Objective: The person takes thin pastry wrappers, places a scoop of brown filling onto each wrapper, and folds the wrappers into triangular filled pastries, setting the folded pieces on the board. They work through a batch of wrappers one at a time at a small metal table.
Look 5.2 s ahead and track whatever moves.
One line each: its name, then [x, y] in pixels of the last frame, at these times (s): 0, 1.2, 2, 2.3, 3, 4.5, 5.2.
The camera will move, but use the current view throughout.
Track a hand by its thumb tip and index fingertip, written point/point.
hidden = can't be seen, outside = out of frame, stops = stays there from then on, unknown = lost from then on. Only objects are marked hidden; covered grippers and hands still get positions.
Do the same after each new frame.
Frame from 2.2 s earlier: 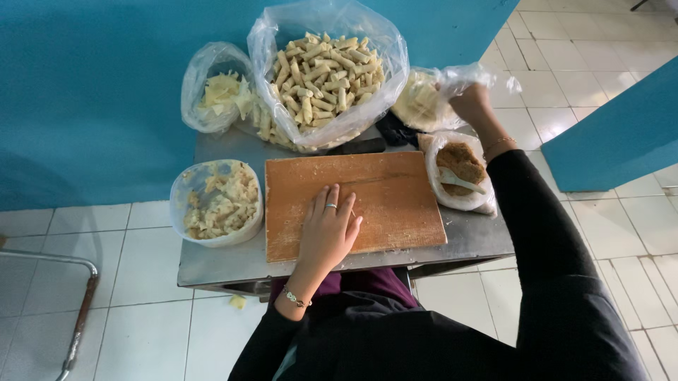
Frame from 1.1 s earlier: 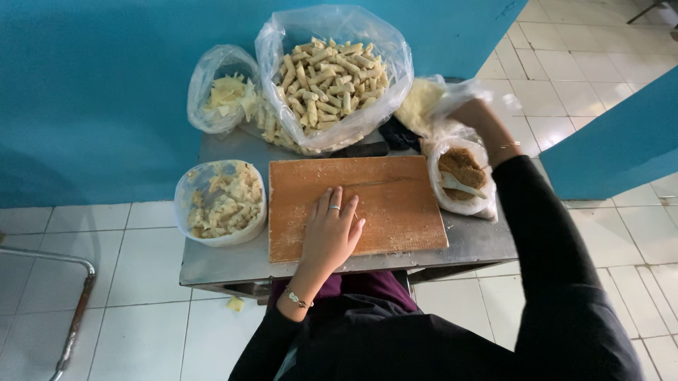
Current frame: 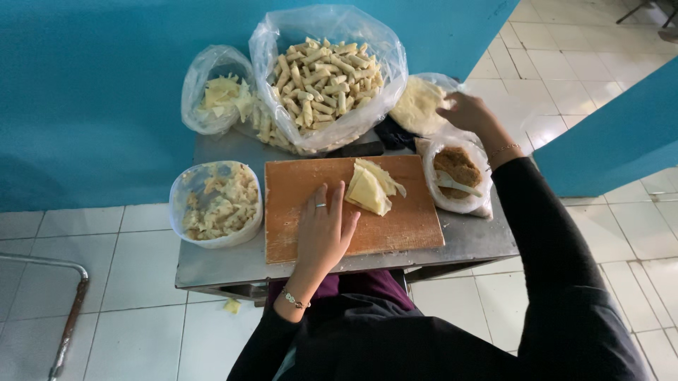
stack of thin pastry wrappers: [372, 186] [372, 186] [372, 186] [372, 186] [379, 193] [380, 180] [342, 195]
left hand: [356, 213]/[339, 183] [355, 220]/[340, 197] [354, 220]/[338, 192] [353, 220]/[339, 193] [353, 216]/[341, 184] [356, 217]/[342, 183] [303, 212]/[292, 189]
right hand: [419, 104]/[433, 87] [454, 25]/[423, 51] [433, 98]/[436, 104] [370, 192]/[353, 167] [393, 204]/[377, 187] [384, 184]/[362, 165] [350, 193]/[360, 182]

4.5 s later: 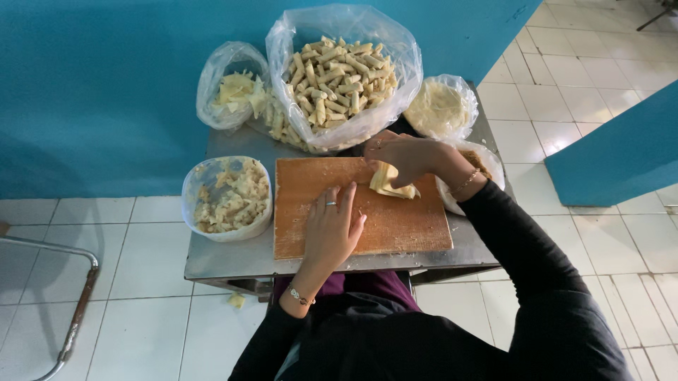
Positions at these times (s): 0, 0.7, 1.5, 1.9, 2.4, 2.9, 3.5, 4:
stack of thin pastry wrappers: [389, 181] [350, 195] [350, 197] [347, 196] [348, 193] [349, 187] [343, 183] [340, 184]
plastic tub of pale pastry scraps: [227, 198] [227, 198] [223, 165] [230, 146] [229, 144] [237, 149] stops
left hand: [363, 218]/[351, 183] [312, 210]/[301, 187] [143, 159]/[153, 152] [133, 124]/[155, 113] [132, 140]/[158, 120] [227, 123]/[225, 121] [328, 186]/[335, 171] [332, 186]/[339, 174]
right hand: [392, 185]/[372, 166] [359, 192]/[369, 182] [353, 197]/[364, 189] [351, 196]/[363, 187] [351, 190]/[363, 181] [355, 185]/[364, 175] [348, 181]/[359, 171] [343, 195]/[350, 183]

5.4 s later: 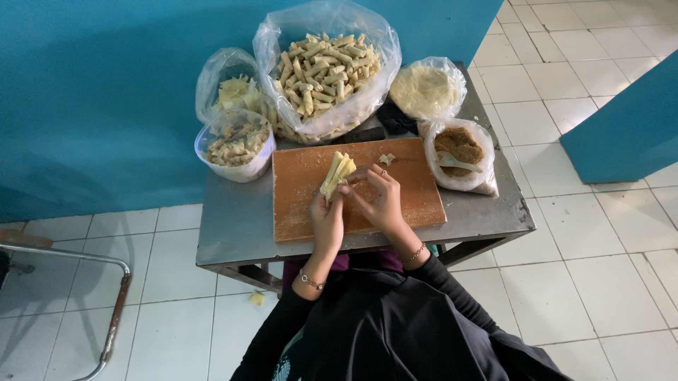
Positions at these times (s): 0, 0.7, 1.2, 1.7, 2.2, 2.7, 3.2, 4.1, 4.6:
stack of thin pastry wrappers: [337, 175] [339, 184] [340, 186] [343, 186] [342, 185] [337, 193] [343, 184] [362, 196] [364, 196]
single triangular pastry wrapper: hidden [356, 173] [446, 163] [405, 192] [395, 190] stops
left hand: [340, 186]/[343, 178] [333, 192]/[340, 186] [321, 193]/[332, 186] [325, 195]/[334, 186] [324, 195]/[332, 185] [328, 194]/[338, 187] [328, 192]/[338, 183] [373, 212]/[372, 203] [376, 215]/[369, 196]
right hand: [345, 187]/[350, 180] [371, 177]/[369, 178] [474, 168]/[468, 168] [402, 207]/[409, 207] [388, 166]/[387, 154] [327, 129]/[332, 128] [352, 162]/[346, 145] [379, 200]/[379, 192] [380, 204]/[382, 195]

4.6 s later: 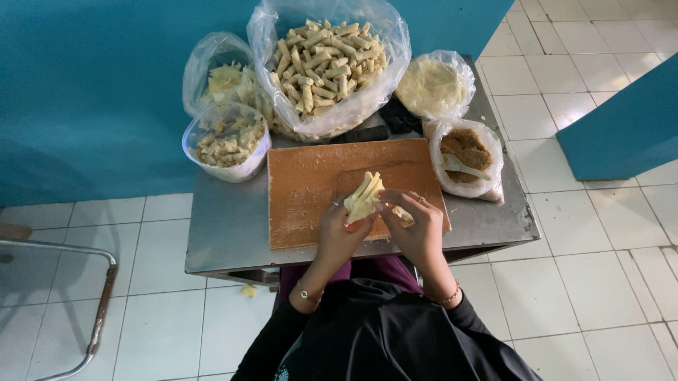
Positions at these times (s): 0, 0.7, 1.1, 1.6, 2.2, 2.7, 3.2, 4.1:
stack of thin pastry wrappers: [363, 197] [350, 196] [328, 187] [332, 187] [354, 195] [360, 196] [360, 198] [358, 204]
single triangular pastry wrapper: hidden [424, 179] [386, 161] [386, 168] stops
left hand: [375, 216]/[368, 196] [333, 199]/[339, 191] [311, 193]/[313, 180] [317, 192]/[320, 179] [342, 207]/[353, 195] [359, 210]/[360, 199] [362, 214]/[359, 192] [351, 209]/[357, 201]
right hand: [380, 206]/[382, 196] [445, 176]/[437, 179] [391, 163]/[394, 165] [395, 167]/[398, 164] [362, 213]/[368, 201] [369, 211]/[373, 201] [371, 210]/[371, 204] [391, 203]/[388, 206]

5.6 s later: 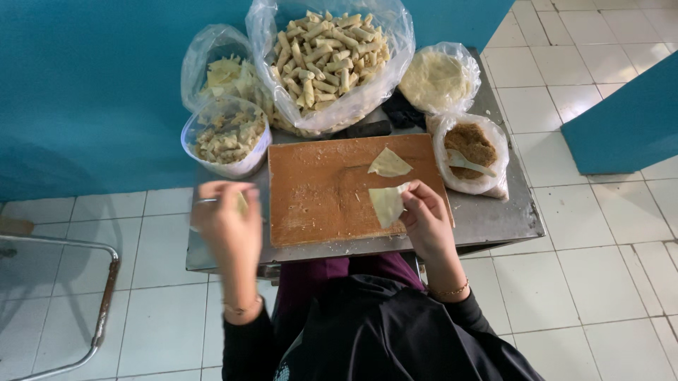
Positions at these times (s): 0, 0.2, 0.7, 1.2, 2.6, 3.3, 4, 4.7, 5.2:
stack of thin pastry wrappers: [242, 202] [231, 215] [231, 215] [231, 215] [235, 213] [233, 214] [355, 211] [364, 204] [320, 196]
single triangular pastry wrapper: [387, 204] [370, 216] [367, 222] [414, 186] [367, 220] stops
left hand: [254, 195]/[247, 192] [367, 225]/[360, 216] [355, 223]/[352, 220] [308, 199]/[306, 195] [230, 207]/[208, 197] [228, 214]/[210, 207] [352, 217]/[345, 201] [365, 228]/[366, 208] [307, 203]/[302, 187]
right hand: [409, 193]/[405, 193] [390, 208]/[385, 207] [382, 218]/[377, 216] [430, 188]/[426, 186] [386, 209]/[384, 202] [349, 231]/[351, 219] [358, 236]/[370, 218] [376, 222]/[383, 212] [415, 182]/[411, 184]

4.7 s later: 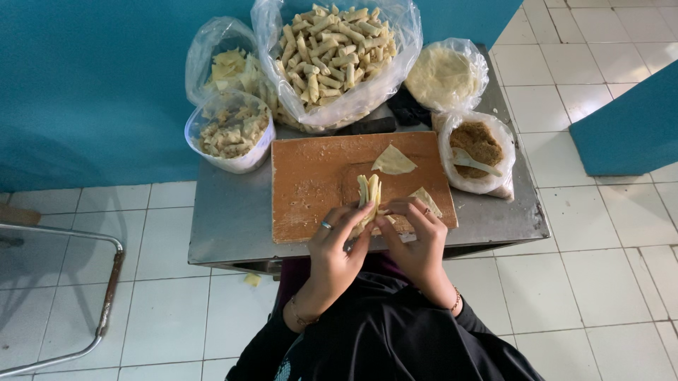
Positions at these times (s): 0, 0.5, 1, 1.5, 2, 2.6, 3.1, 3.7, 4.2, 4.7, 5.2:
stack of thin pastry wrappers: [367, 201] [323, 193] [343, 200] [342, 205] [336, 201] [286, 193] [292, 192] [288, 192] [255, 190] [259, 189] [305, 184]
single triangular pastry wrapper: hidden [401, 186] [365, 200] [367, 210] [398, 199] [359, 186] [330, 176] stops
left hand: [367, 226]/[369, 205] [310, 199]/[305, 184] [344, 202]/[344, 191] [347, 211]/[342, 200] [334, 204]/[331, 196] [282, 194]/[275, 184] [289, 193]/[282, 184] [276, 188]/[273, 183] [238, 188]/[235, 184] [243, 186]/[241, 183] [285, 189]/[292, 182]
right hand: [379, 220]/[386, 209] [419, 180]/[414, 183] [381, 191]/[377, 192] [386, 200]/[377, 200] [414, 179]/[405, 183] [346, 166]/[356, 163] [329, 171]/[336, 167] [315, 193]/[310, 180] [312, 201]/[308, 198] [266, 101]/[248, 54] [304, 208]/[306, 187]

